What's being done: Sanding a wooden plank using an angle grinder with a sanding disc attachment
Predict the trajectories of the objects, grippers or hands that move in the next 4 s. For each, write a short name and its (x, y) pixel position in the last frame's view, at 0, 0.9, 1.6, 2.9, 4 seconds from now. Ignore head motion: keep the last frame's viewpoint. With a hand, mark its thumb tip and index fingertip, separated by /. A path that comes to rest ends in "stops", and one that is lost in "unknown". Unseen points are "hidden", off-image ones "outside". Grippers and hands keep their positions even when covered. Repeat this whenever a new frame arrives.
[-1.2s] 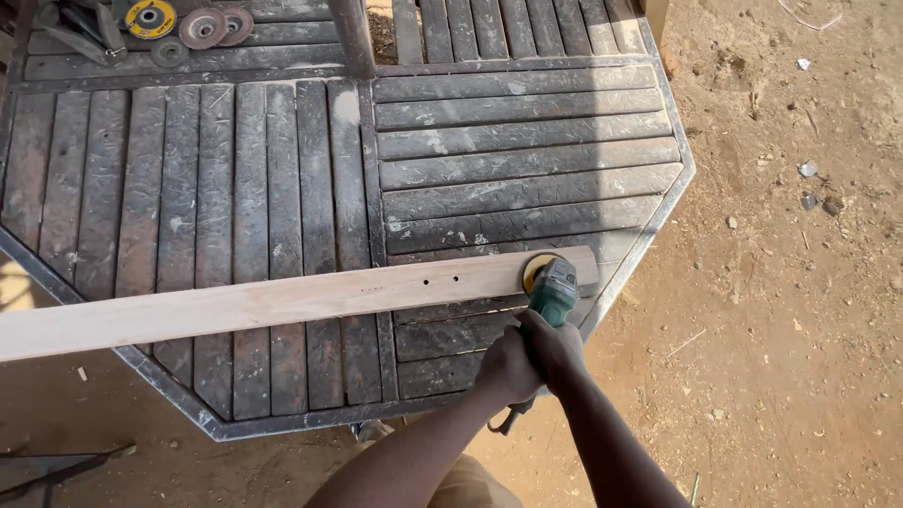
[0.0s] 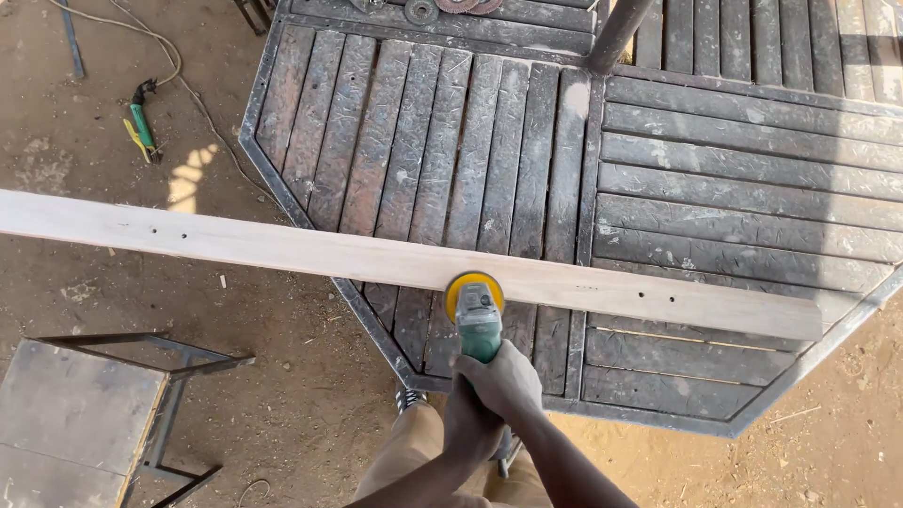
green angle grinder with yellow sanding disc: (478, 322) (374, 296) (535, 289) (305, 283) (263, 260)
left hand: (528, 400)/(505, 381) (454, 363)/(437, 341) (525, 362)/(512, 348) (318, 364)/(307, 341) (276, 330)/(269, 323)
right hand: (453, 360)/(483, 365) (336, 332)/(376, 331) (496, 308)/(518, 335) (251, 311)/(285, 323) (206, 286)/(252, 301)

